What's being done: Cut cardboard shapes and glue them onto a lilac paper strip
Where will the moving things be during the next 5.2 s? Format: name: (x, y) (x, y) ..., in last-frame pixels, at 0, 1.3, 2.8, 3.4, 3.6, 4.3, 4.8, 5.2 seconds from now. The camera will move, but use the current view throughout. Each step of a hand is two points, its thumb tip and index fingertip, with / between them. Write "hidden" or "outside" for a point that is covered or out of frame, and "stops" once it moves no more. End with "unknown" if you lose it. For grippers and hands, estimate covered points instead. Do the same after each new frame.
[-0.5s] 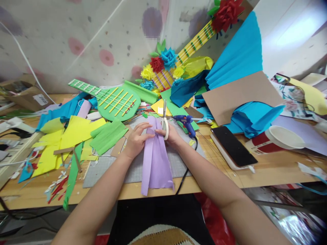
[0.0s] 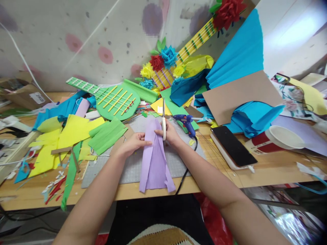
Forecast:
lilac crepe paper strip: (155, 158) (153, 158) (150, 152) (145, 152) (149, 149) (147, 127) (134, 125) (141, 121)
white-handled scissors: (164, 122) (163, 123) (161, 123) (160, 123) (157, 127) (164, 121) (151, 138) (155, 128)
small brown cardboard shape: hidden hidden hidden (125, 127) (129, 127) (127, 123) (126, 138) (126, 129)
left hand: (154, 143)/(155, 138) (150, 139)/(150, 132) (143, 134)/(142, 127) (132, 122)/(134, 122) (133, 124)/(137, 122) (131, 123)/(130, 122) (118, 122)/(119, 119) (132, 127)/(128, 123)
right hand: (153, 131)/(160, 126) (155, 129)/(160, 125) (160, 127)/(161, 127) (157, 127)/(161, 128) (152, 133)/(157, 130) (158, 128)/(163, 123) (148, 144)/(154, 139) (149, 132)/(150, 127)

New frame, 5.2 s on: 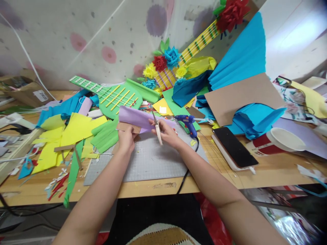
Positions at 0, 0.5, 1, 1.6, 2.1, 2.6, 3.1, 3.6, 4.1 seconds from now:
lilac crepe paper strip: (143, 120) (143, 119) (142, 119) (149, 120) (149, 121) (151, 121) (155, 123) stops
white-handled scissors: (157, 127) (159, 128) (153, 135) (154, 130) (154, 131) (156, 131) (159, 134) (160, 134) (161, 133)
small brown cardboard shape: (128, 128) (124, 123) (121, 122) (130, 123) (131, 124) (133, 126) (136, 129) stops
left hand: (134, 126)/(130, 122) (125, 121)/(121, 119) (121, 122)/(118, 120) (133, 123)/(132, 123) (134, 125)/(133, 125) (136, 126)/(135, 127) (138, 129)/(137, 130) stops
right hand: (151, 132)/(152, 127) (155, 136)/(159, 134) (149, 140)/(157, 137) (147, 133)/(156, 141) (147, 134)/(157, 141) (149, 134)/(160, 141) (153, 137)/(162, 144) (155, 138)/(164, 142) (156, 138)/(166, 142)

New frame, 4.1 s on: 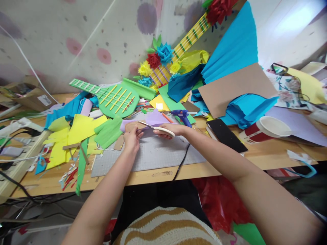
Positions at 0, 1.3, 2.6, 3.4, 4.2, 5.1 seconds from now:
lilac crepe paper strip: (152, 119) (153, 119) (151, 119) (153, 118) (153, 118) (149, 113)
white-handled scissors: (157, 128) (156, 127) (155, 128) (155, 128) (155, 126) (146, 121)
left hand: (137, 126)/(136, 126) (140, 125)/(139, 127) (139, 127)/(138, 128) (144, 128)/(143, 128) (139, 127)/(134, 122) (137, 119)/(131, 116)
right hand: (152, 132)/(162, 136) (151, 131)/(159, 136) (152, 133)/(161, 134) (152, 132)/(160, 134) (152, 131)/(159, 136) (141, 123)/(147, 130)

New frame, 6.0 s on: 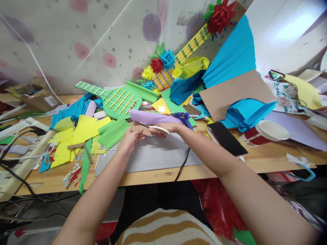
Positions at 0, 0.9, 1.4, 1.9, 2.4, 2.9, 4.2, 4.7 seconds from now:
white-handled scissors: (153, 127) (154, 128) (156, 128) (154, 128) (156, 128) (155, 128) (152, 128) (151, 109)
small brown cardboard shape: (141, 129) (142, 130) (142, 131) (145, 132) (144, 133) (142, 135) (133, 137) (129, 128)
left hand: (144, 130)/(141, 127) (144, 131)/(142, 128) (145, 133)/(142, 129) (148, 133)/(146, 130) (148, 135)/(146, 132) (145, 136)/(143, 135) (135, 140)/(133, 138) (133, 129)/(132, 128)
right hand: (147, 131)/(155, 135) (149, 133)/(159, 135) (151, 134)/(162, 134) (150, 134)/(159, 134) (152, 133)/(161, 134) (152, 133)/(161, 134) (150, 133)/(159, 132) (145, 111)/(149, 115)

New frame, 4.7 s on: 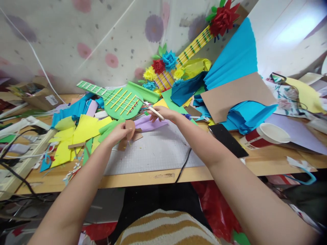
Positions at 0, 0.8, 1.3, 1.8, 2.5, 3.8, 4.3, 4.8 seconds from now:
white-handled scissors: (152, 110) (161, 122) (161, 125) (155, 132) (155, 131) (163, 126) (156, 132) (155, 132)
small brown cardboard shape: (130, 129) (150, 131) (139, 126) (138, 126) (140, 127) (141, 127) (139, 125) (139, 126)
left hand: (134, 130)/(133, 128) (150, 130)/(147, 124) (144, 124)/(143, 125) (142, 125)/(141, 125) (144, 127)/(144, 127) (148, 130)/(145, 128) (144, 126)/(143, 125) (143, 127)/(144, 125)
right hand: (146, 112)/(151, 115) (155, 129)/(159, 126) (156, 129)/(161, 127) (151, 137)/(155, 133) (153, 137)/(157, 134) (160, 131)/(163, 130) (153, 138)/(158, 134) (152, 139)/(156, 135)

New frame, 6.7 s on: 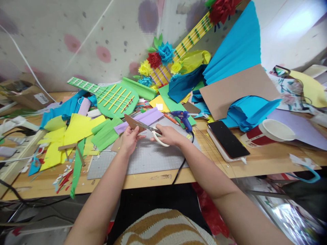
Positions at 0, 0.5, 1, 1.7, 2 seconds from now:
small brown cardboard shape: (134, 124) (134, 124) (134, 124) (136, 124) (141, 126)
left hand: (141, 127)/(137, 125) (140, 126)/(138, 125) (140, 127)/(138, 125) (141, 127)/(139, 124) (146, 130)/(145, 128)

